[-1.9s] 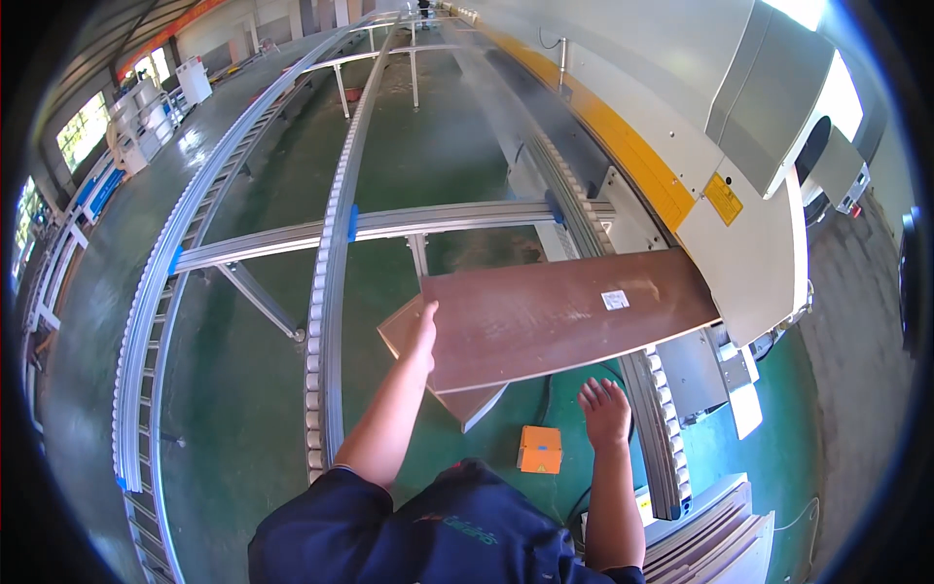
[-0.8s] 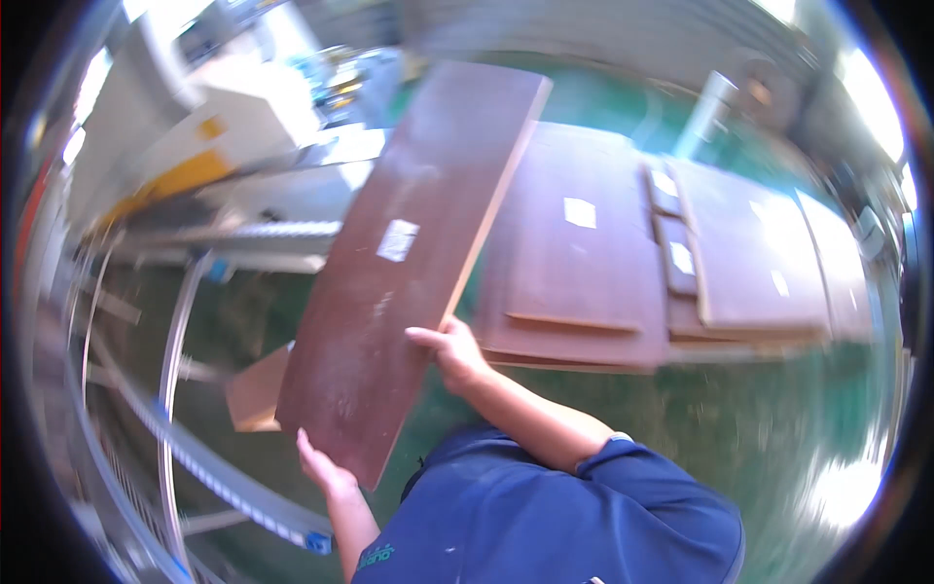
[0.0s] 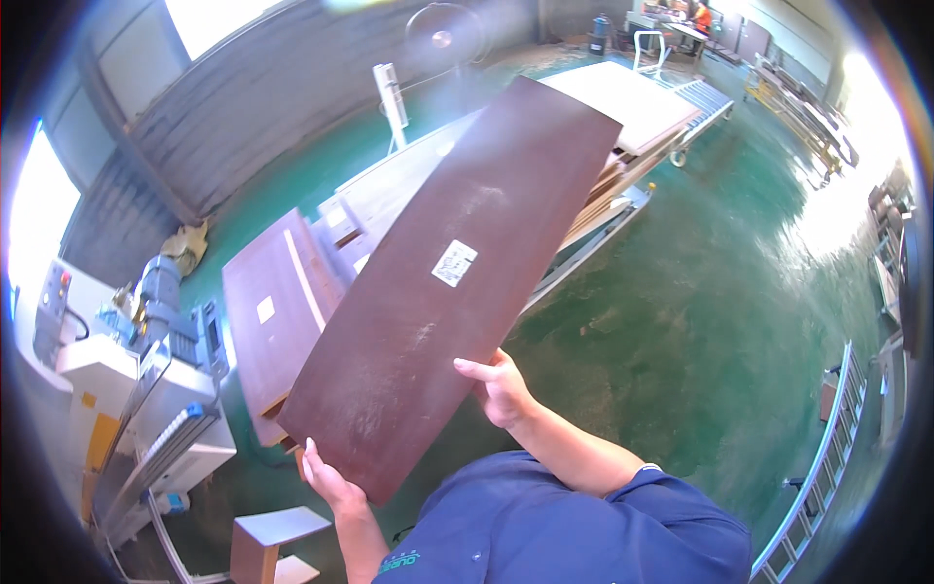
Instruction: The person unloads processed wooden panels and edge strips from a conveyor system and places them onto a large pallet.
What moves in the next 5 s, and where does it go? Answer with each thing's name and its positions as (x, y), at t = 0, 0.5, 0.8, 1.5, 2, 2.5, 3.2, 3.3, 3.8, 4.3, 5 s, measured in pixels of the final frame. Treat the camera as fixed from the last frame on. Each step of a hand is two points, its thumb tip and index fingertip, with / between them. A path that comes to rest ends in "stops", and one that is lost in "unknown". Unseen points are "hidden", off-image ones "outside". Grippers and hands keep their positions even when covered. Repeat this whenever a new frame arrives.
large brown wooden panel: (450, 285) (659, 196) (676, 135) (656, 91) (639, 91) (634, 104) (614, 84) (610, 82) (600, 74) (587, 70) (586, 78)
left hand: (308, 443)/(317, 432) (505, 256)/(501, 262) (574, 177)/(569, 188) (592, 122)/(591, 133) (585, 119)/(580, 130) (597, 132)/(580, 134) (577, 118)/(558, 115) (574, 115)/(554, 109) (580, 115)/(568, 105) (574, 105)/(562, 98) (664, 165)/(659, 169)
right hand: (462, 361)/(459, 342) (664, 251)/(663, 238) (702, 195)/(702, 188) (673, 121)/(670, 121) (650, 114)/(646, 116) (668, 123)/(674, 126) (629, 100)/(634, 100) (622, 100)/(629, 97) (610, 104)/(614, 95) (596, 97)/(600, 87) (619, 135)/(615, 127)

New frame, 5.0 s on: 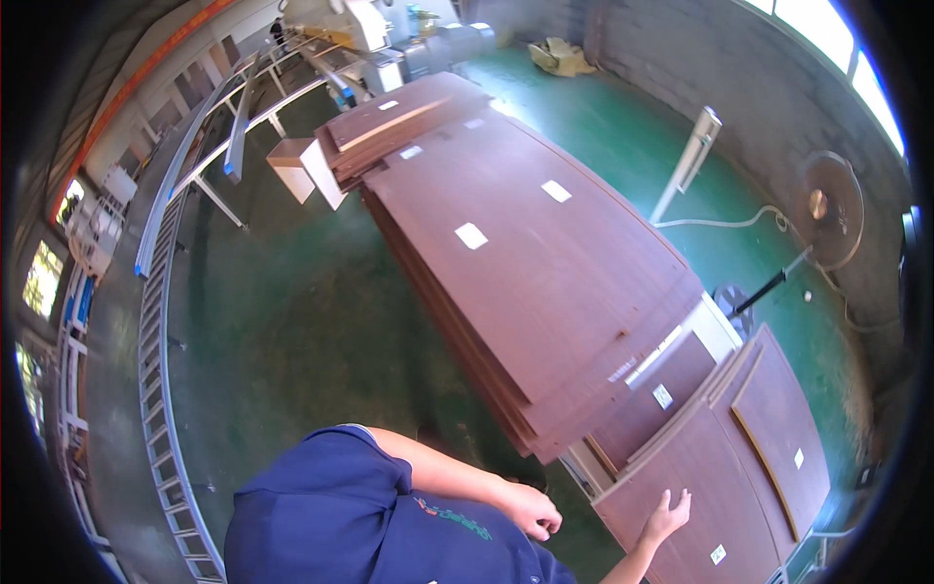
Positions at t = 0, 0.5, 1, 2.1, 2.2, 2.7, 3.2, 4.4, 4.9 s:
narrow brown wooden strip: hidden hidden hidden (326, 53) (326, 53) (369, 65) (350, 66) (292, 112) (279, 124)
left hand: (541, 537)/(547, 531) (363, 414)/(368, 401) (307, 351)/(309, 355) (285, 215)/(287, 217) (289, 222)/(291, 225) (278, 209)/(279, 214) (293, 170)/(295, 175) (295, 115)/(295, 121) (285, 125)/(279, 130)
right hand: (670, 495)/(689, 491) (478, 311)/(487, 296) (342, 212)/(346, 203) (334, 75)/(340, 75) (349, 67)/(354, 69) (381, 58)/(383, 62) (367, 60)/(365, 61) (316, 103)/(316, 106) (323, 87)/(323, 89)

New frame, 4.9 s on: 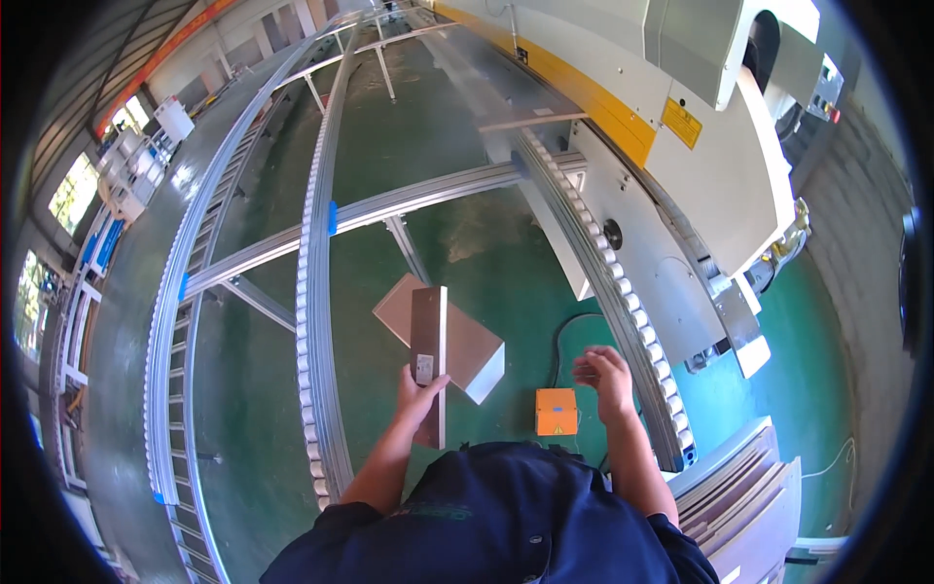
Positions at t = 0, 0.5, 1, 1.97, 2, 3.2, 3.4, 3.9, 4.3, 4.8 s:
narrow brown wooden strip: (428, 365) (400, 378) (394, 399) (425, 365) (428, 361) (492, 346) (486, 339) (431, 413) (439, 444) (431, 452)
long narrow brown wooden strip: (533, 118) (533, 118) (533, 118) (616, 309) (610, 316) (502, 242) (505, 219) hidden hidden hidden
left hand: (446, 377)/(422, 365) (418, 386)/(406, 380) (409, 410)/(395, 403) (426, 379)/(428, 370) (430, 372)/(434, 365) (485, 337)/(494, 335) (480, 330)/(482, 325) (437, 417)/(416, 416) (439, 465)/(420, 467) (424, 479)/(413, 483)
right hand: (594, 354)/(586, 352) (629, 261)/(631, 257) (629, 222)/(623, 231) (641, 311)/(644, 303) (635, 322)/(640, 311) (505, 341)/(515, 325) (494, 341)/(507, 316) (665, 311)/(673, 300) (677, 311)/(677, 311) (658, 279)/(652, 283)

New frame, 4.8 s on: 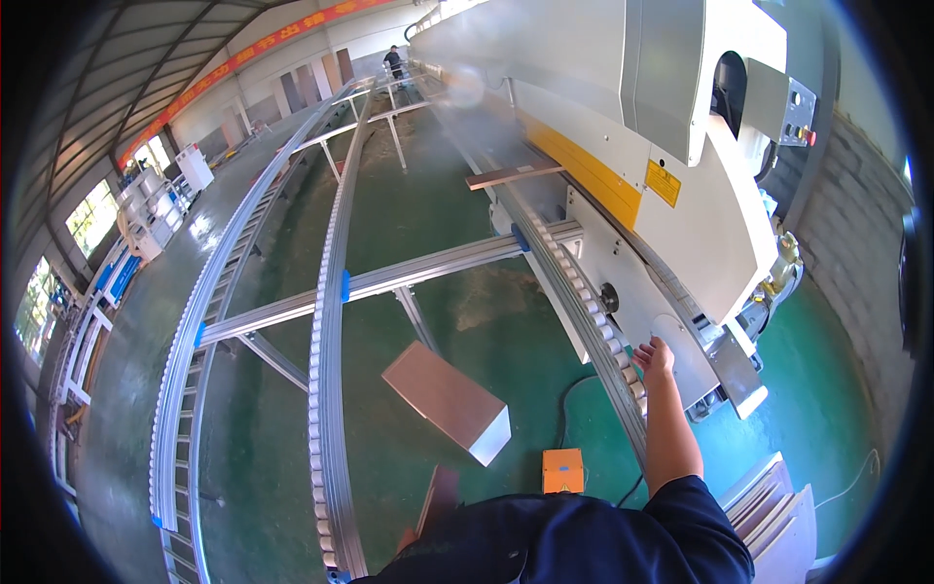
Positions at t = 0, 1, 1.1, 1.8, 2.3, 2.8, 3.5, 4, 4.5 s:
narrow brown wooden strip: (435, 507) (425, 520) (426, 522) (424, 516) (408, 477) (426, 439) (451, 443) (452, 440) (423, 444)
long narrow brown wooden strip: (515, 175) (515, 175) (515, 175) (605, 293) (588, 357) (473, 413) (476, 423) (475, 399) hidden
left hand: (427, 532)/(415, 536) (416, 543)/(408, 547) (416, 547)/(407, 551) (437, 533)/(419, 538) (408, 475)/(398, 473) (424, 428)/(432, 423) (447, 429)/(457, 423) (448, 428)/(461, 425) (425, 438)/(418, 430)
right hand: (653, 336)/(648, 341) (632, 306)/(626, 313) (626, 298)/(621, 307) (626, 286)/(623, 291) (613, 345)/(610, 343) (476, 413)/(476, 406) (474, 424)/(468, 425) (474, 425)/(468, 429) (558, 368)/(552, 362)

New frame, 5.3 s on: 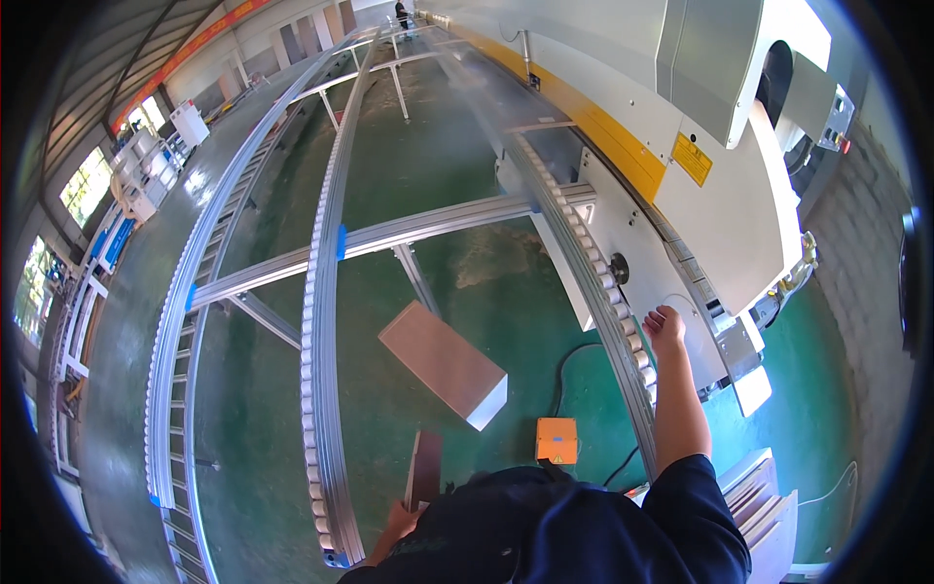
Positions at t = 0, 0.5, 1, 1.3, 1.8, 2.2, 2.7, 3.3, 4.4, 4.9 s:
narrow brown wooden strip: (422, 482) (417, 494) (430, 497) (427, 504) (402, 491) (417, 428) (445, 396) hidden hidden hidden
short brown wooden strip: (540, 126) (540, 126) (540, 126) (540, 126) (644, 232) (433, 351) (425, 412) (406, 441) (431, 429) (444, 418)
left hand: (426, 505)/(407, 505) (417, 517)/(417, 518) (425, 521)/(429, 520) (425, 527)/(428, 524) (406, 491)/(405, 486) (412, 414)/(417, 412) (437, 377)/(451, 379) (438, 392)/(465, 391) (445, 395)/(471, 392) (450, 394)/(477, 390)
right hand: (663, 306)/(656, 307) (648, 289)/(642, 291) (633, 265)/(625, 269) (622, 245)/(615, 253) (633, 245)/(632, 248) (612, 343)/(606, 338) (483, 416)/(485, 408) (482, 426)/(486, 407) (480, 436)/(493, 404) (477, 440)/(499, 404)

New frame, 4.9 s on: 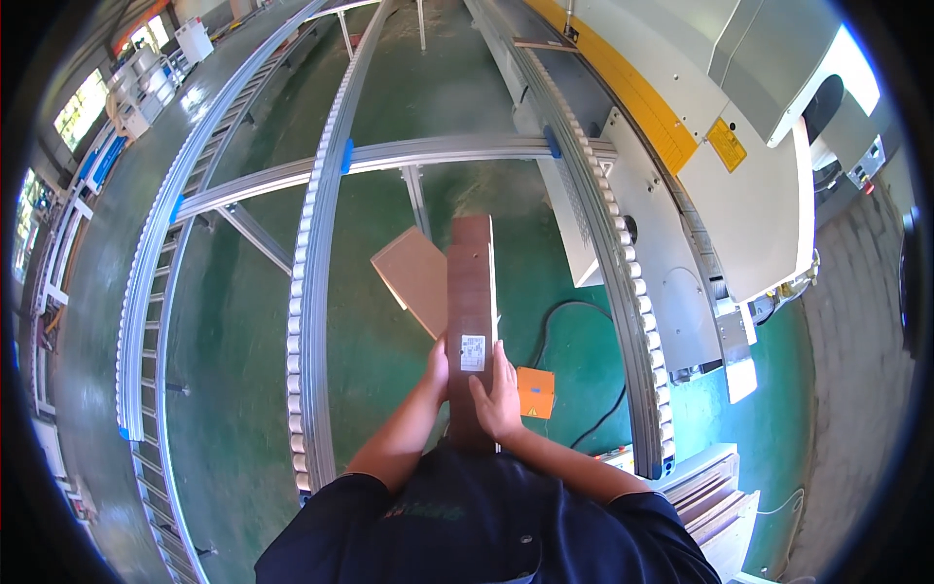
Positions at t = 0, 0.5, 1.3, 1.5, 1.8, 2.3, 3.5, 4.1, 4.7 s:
short brown wooden strip: (470, 350) (478, 344) (402, 354) (397, 364) (392, 374) (385, 389) (447, 338) hidden hidden
short brown wooden strip: (544, 45) (544, 45) (544, 45) (544, 45) (544, 45) (544, 45) (485, 331) (456, 359) (472, 363)
left hand: (449, 327)/(477, 327) (458, 331)/(480, 336) (378, 340)/(390, 339) (372, 353)/(383, 353) (367, 362)/(382, 361) (364, 379)/(375, 372) (447, 310)/(458, 311) (440, 326)/(470, 329) (442, 324)/(482, 324)
right hand: (475, 380)/(503, 344) (476, 377)/(502, 342) (667, 274)/(665, 270) (661, 260)/(657, 258) (649, 239)/(640, 242) (641, 202)/(632, 209) (501, 352)/(504, 335) (482, 373)/(494, 345) (480, 382)/(503, 346)

